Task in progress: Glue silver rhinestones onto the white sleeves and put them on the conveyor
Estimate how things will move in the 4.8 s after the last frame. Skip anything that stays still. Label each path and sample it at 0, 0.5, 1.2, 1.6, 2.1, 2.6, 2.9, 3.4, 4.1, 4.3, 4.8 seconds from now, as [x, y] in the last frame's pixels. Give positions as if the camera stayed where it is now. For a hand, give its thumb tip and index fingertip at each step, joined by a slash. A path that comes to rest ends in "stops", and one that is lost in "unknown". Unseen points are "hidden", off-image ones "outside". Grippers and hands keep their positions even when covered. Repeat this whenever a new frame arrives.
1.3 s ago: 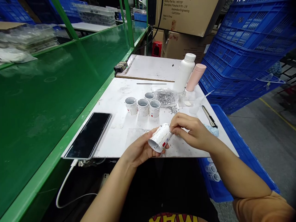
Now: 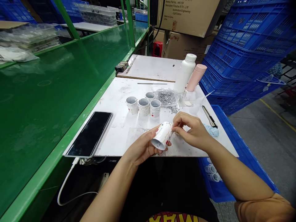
left hand: [157, 130]/[169, 127] [155, 130]/[167, 126] [163, 140]/[164, 122] [158, 133]/[159, 118] stops
right hand: [174, 129]/[176, 130] [175, 124]/[174, 124] [174, 134]/[173, 131] [188, 109]/[185, 111] [176, 114]/[177, 115] [185, 117]/[183, 119] [183, 118]/[180, 119] [186, 119]/[185, 120] [187, 121]/[185, 123] [185, 122]/[185, 122] [184, 121]/[183, 122]

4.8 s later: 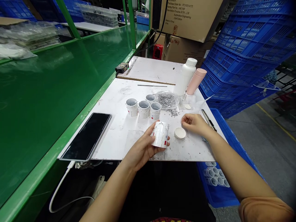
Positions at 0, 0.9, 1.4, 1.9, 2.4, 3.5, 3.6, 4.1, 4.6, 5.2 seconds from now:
white sleeve with red mark: [160, 134] [160, 134] [160, 134] [161, 136] [163, 141] [164, 150] [164, 150] [165, 149] stops
left hand: [157, 136]/[159, 122] [157, 136]/[159, 122] [157, 135]/[159, 122] [164, 140]/[159, 121] [165, 151]/[161, 125] [162, 163]/[163, 136] [163, 163]/[164, 136] [164, 163]/[165, 134] [163, 160]/[165, 131] [156, 155]/[165, 131]
right hand: [184, 125]/[183, 125] [183, 128]/[184, 130] [182, 132]/[180, 134] [186, 124]/[187, 125] [172, 139]/[173, 140] [173, 154]/[181, 149] [175, 152]/[182, 149] [175, 149]/[181, 146] [174, 145]/[181, 144] [161, 168]/[166, 134]

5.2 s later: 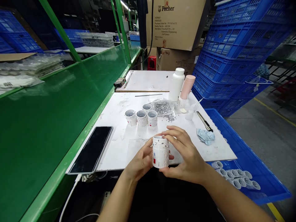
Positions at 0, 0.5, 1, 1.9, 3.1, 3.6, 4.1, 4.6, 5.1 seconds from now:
white sleeve with red mark: [160, 152] [156, 145] [156, 146] [158, 145] [158, 146] [158, 143] [158, 144] [157, 141] [149, 142]
left hand: [154, 158]/[162, 136] [155, 148]/[157, 133] [154, 149]/[157, 134] [156, 148]/[159, 134] [157, 148]/[160, 135] [157, 145]/[159, 134] [157, 146]/[159, 133] [153, 140]/[158, 131] [144, 133]/[155, 137]
right hand: [160, 171]/[160, 138] [179, 117]/[177, 118] [178, 122]/[177, 124] [186, 121]/[187, 120] [183, 128]/[182, 129] [180, 133]/[179, 135] [179, 134]/[179, 136] [180, 126]/[180, 128] [164, 135]/[162, 139]

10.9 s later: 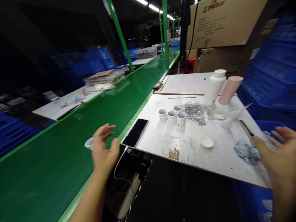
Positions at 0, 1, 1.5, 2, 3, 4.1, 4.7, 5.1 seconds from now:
white sleeve with red mark: [163, 115] [163, 125] [191, 141] [192, 142] [191, 142] [188, 137] [187, 138] [191, 140]
translucent glue bottle with nozzle: [228, 122] [255, 131] [236, 133] [231, 137] [228, 136] [243, 136] [240, 137] [234, 139]
left hand: [120, 139]/[109, 125] [169, 130]/[165, 121] [194, 147]/[191, 130] [195, 148]/[192, 131] [195, 148]/[192, 132] [189, 139]/[188, 129] [191, 143]/[188, 128] [191, 143]/[192, 131]
right hand: [245, 136]/[275, 124] [241, 127]/[248, 120] [239, 130]/[222, 130] [227, 133]/[215, 133] [223, 133]/[212, 132] [247, 132]/[228, 129] [241, 133]/[225, 131] [233, 136]/[220, 134]

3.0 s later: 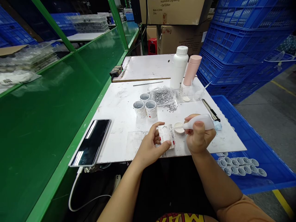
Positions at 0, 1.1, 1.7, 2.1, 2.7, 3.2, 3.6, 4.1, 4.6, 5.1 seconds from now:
translucent glue bottle with nozzle: [200, 123] [213, 119] [211, 121] [206, 124] [202, 125] [202, 124] [208, 124] [213, 121] [200, 127] [196, 127]
left hand: [171, 142]/[165, 124] [163, 135]/[161, 122] [166, 139]/[160, 121] [166, 140]/[165, 123] [166, 141]/[165, 124] [166, 141]/[165, 123] [165, 140]/[164, 124] [158, 135]/[161, 122] [166, 140]/[164, 125] [166, 140]/[164, 125]
right hand: [197, 121]/[185, 121] [217, 115]/[200, 114] [213, 118]/[197, 117] [206, 122]/[193, 122] [199, 124]/[187, 123] [197, 123]/[186, 123] [205, 123]/[192, 122] [216, 119]/[199, 119] [197, 127]/[185, 123] [192, 127]/[182, 124]

